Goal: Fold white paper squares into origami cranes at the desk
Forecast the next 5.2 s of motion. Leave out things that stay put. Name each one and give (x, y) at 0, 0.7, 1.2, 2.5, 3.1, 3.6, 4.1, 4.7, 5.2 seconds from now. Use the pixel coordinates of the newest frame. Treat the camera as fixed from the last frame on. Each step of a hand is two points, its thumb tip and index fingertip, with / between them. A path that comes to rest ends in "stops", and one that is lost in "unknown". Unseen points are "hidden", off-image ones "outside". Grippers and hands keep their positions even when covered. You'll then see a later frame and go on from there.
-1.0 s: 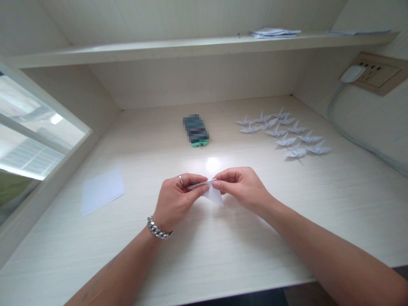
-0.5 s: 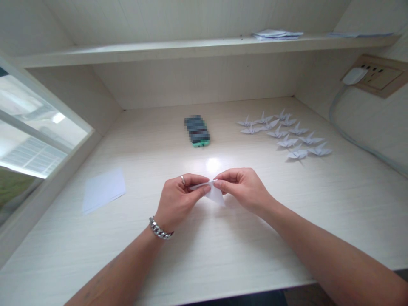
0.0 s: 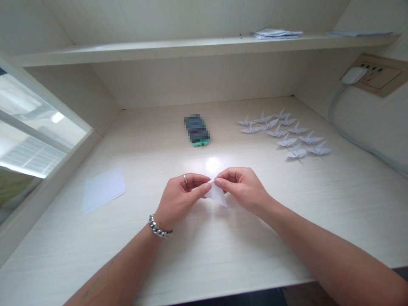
left hand: (213, 187)/(212, 183) (213, 186)/(214, 185) (212, 183)/(211, 184) (212, 188)/(208, 181) (212, 188)/(207, 182) (204, 182)/(200, 175) (211, 186)/(208, 180) (212, 186)/(208, 182) (214, 187)/(211, 178)

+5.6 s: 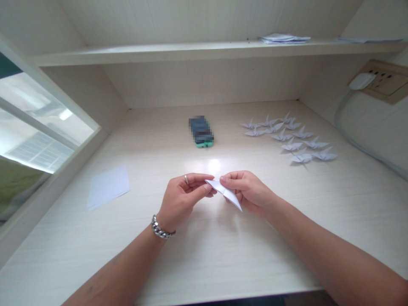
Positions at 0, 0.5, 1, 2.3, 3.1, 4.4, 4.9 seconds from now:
folded white origami paper: (225, 191) (225, 193) (225, 193) (225, 195) (225, 197) (218, 193) (218, 196)
left hand: (214, 187)/(214, 180) (209, 185)/(212, 182) (213, 186)/(212, 179) (207, 178)/(206, 173) (215, 183)/(214, 191) stops

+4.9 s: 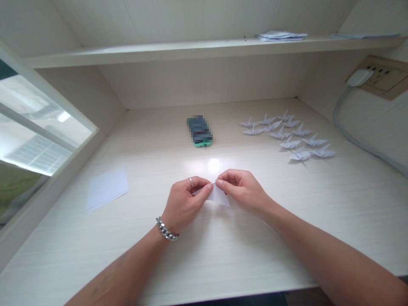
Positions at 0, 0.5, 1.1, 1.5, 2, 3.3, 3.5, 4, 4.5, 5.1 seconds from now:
folded white origami paper: (217, 196) (217, 197) (217, 203) (216, 200) (216, 197) (229, 185) (223, 199) (232, 181) (217, 183) (212, 182)
left hand: (213, 186)/(215, 191) (213, 187)/(216, 193) (215, 194)/(219, 199) (213, 191)/(216, 197) (212, 188)/(216, 193) (205, 189)/(207, 194) (214, 191)/(215, 196) (208, 193)/(208, 198) (216, 185)/(215, 195) (213, 185)/(211, 185)
right hand: (217, 183)/(217, 188) (218, 183)/(218, 188) (224, 192)/(219, 198) (228, 184)/(225, 187) (221, 183)/(220, 189) (232, 173)/(234, 178) (222, 185)/(222, 191) (234, 170)/(236, 175) (221, 171)/(220, 179) (221, 169)/(215, 179)

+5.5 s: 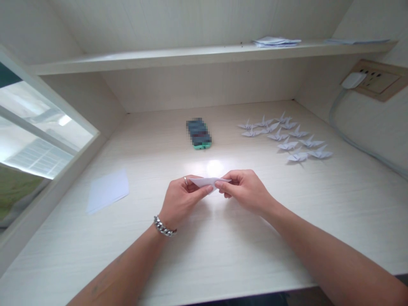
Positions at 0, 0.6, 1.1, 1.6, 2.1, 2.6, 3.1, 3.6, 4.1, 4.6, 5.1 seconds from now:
folded white origami paper: (210, 182) (211, 186) (210, 187) (207, 178) (207, 181) (209, 184) (209, 185) (208, 182) (213, 183) (224, 186) (224, 194)
left hand: (214, 187)/(210, 189) (213, 185)/(210, 190) (208, 178)/(211, 193) (210, 179)/(204, 179) (206, 176)/(206, 174) (206, 177)/(205, 172) (209, 180)/(207, 174) (212, 185)/(206, 171) (214, 194)/(213, 168) (214, 188)/(214, 179) (218, 195)/(215, 192)
right hand: (217, 183)/(221, 193) (214, 186)/(214, 190) (215, 183)/(216, 191) (215, 182)/(209, 185) (211, 183)/(205, 188) (211, 182)/(212, 194) (212, 184)/(212, 194) (217, 179)/(214, 186) (219, 183)/(212, 178) (220, 184)/(218, 178) (213, 195)/(218, 188)

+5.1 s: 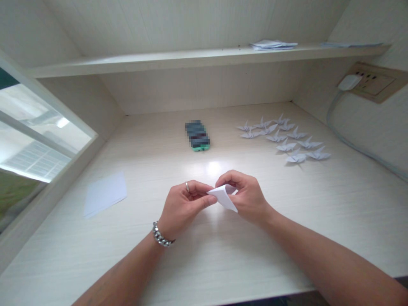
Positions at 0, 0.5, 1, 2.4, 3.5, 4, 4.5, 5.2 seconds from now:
folded white origami paper: (224, 196) (207, 177) (212, 186) (215, 191) (215, 194) (215, 196) (211, 189) (215, 182)
left hand: (217, 198)/(214, 194) (203, 180)/(199, 180) (211, 187)/(209, 179) (213, 189)/(212, 183) (213, 189)/(212, 186) (218, 195)/(215, 185) (216, 191)/(206, 181) (217, 190)/(205, 180)
right hand: (212, 198)/(218, 191) (218, 181)/(214, 172) (214, 185)/(208, 176) (212, 184)/(209, 178) (212, 185)/(210, 185) (213, 183)/(213, 188) (211, 186)/(213, 183) (216, 179)/(220, 175)

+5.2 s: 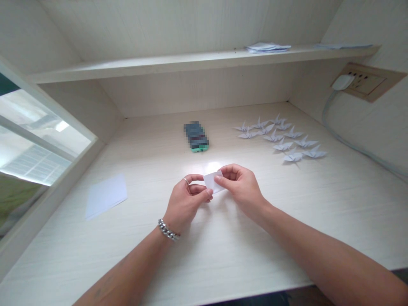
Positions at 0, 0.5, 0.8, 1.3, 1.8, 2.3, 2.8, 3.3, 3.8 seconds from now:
folded white origami paper: (214, 182) (215, 181) (211, 185) (212, 186) (214, 187) (212, 192) stops
left hand: (216, 189)/(204, 180) (217, 192)/(206, 181) (216, 187)/(207, 198) (217, 188)/(204, 200) (215, 190)/(199, 204) (215, 188)/(200, 206) (214, 189)/(198, 205) (211, 186)/(203, 203) (217, 198)/(202, 207)
right hand: (215, 178)/(219, 174) (216, 177)/(220, 171) (212, 181)/(216, 174) (212, 183)/(216, 173) (215, 182)/(219, 172) (213, 189)/(216, 176) (212, 191)/(215, 179) (213, 191)/(215, 179) (215, 187)/(216, 179)

